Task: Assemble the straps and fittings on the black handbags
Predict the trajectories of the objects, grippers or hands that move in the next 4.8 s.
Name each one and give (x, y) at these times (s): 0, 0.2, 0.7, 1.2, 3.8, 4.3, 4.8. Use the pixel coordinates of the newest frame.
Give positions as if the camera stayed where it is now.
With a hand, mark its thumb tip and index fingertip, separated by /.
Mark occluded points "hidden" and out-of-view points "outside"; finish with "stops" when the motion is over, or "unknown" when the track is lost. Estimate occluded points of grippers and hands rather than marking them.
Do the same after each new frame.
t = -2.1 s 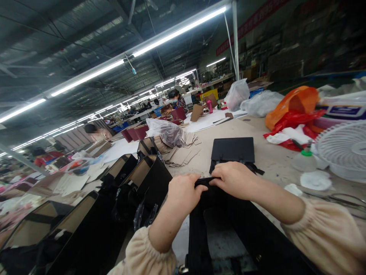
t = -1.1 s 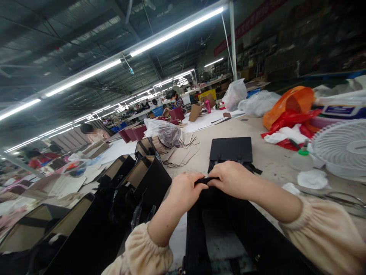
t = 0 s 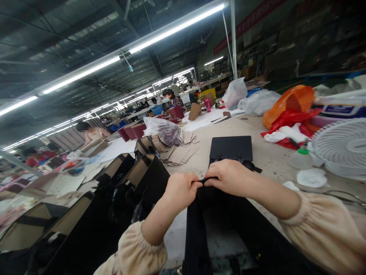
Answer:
black handbag with wrapped handles: (229, 233) (230, 232) (229, 241) (230, 239) hidden hidden outside
right hand: (208, 182)/(208, 181) (209, 179)/(211, 183) (216, 186)/(208, 172) (213, 179)/(217, 182) unknown

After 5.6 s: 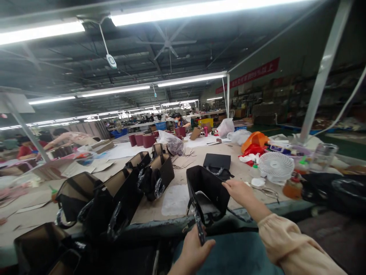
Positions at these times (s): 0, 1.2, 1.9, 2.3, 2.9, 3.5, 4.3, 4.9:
black handbag with wrapped handles: (208, 195) (185, 189) (234, 212) (229, 220) (230, 217) (244, 229) (288, 255) (292, 231)
left hand: (213, 241)/(208, 232) (173, 196)/(175, 199) (205, 225)/(207, 236) (211, 242)/(207, 259) (210, 241)/(204, 259) (219, 237)/(222, 246) outside (255, 253)/(263, 244)
right hand: (224, 183)/(226, 187) (226, 239)/(220, 236) (253, 237)/(241, 230) (246, 237)/(236, 228) (259, 249)/(244, 218) (300, 239)/(303, 228) outside/(314, 247) (300, 261)/(294, 228)

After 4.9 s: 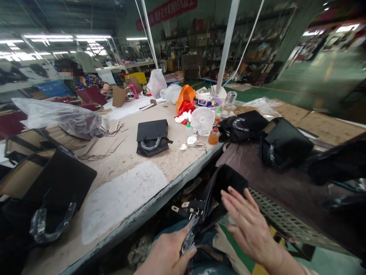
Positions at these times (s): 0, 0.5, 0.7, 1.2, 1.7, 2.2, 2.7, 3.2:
black handbag with wrapped handles: (220, 199) (236, 186) (264, 177) (329, 172) (346, 163) (348, 160) (341, 151) (330, 156)
right hand: (228, 227)/(223, 202) (237, 213)/(220, 181) (274, 207)/(253, 175) (333, 189)/(326, 180) outside outside outside (361, 184)/(336, 165)

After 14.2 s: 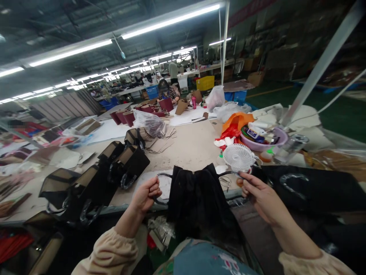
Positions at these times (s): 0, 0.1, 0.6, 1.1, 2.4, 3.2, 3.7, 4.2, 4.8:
black handbag with wrapped handles: (200, 205) (200, 204) (177, 172) (171, 169) (174, 164) (172, 162) stops
left hand: (156, 177)/(156, 183) (156, 177)/(156, 183) (153, 177)/(154, 175) (159, 174)/(162, 167) (163, 166)/(163, 162) (163, 164)/(163, 161) (162, 163)/(163, 161) (161, 161)/(163, 161) (160, 160)/(162, 161)
right hand: (243, 183)/(239, 174) (240, 182)/(236, 172) (165, 217)/(158, 201) (154, 195)/(152, 188) (163, 163)/(159, 159) (160, 160)/(160, 161) (161, 159)/(162, 161) (162, 158)/(163, 160) (165, 158)/(168, 160)

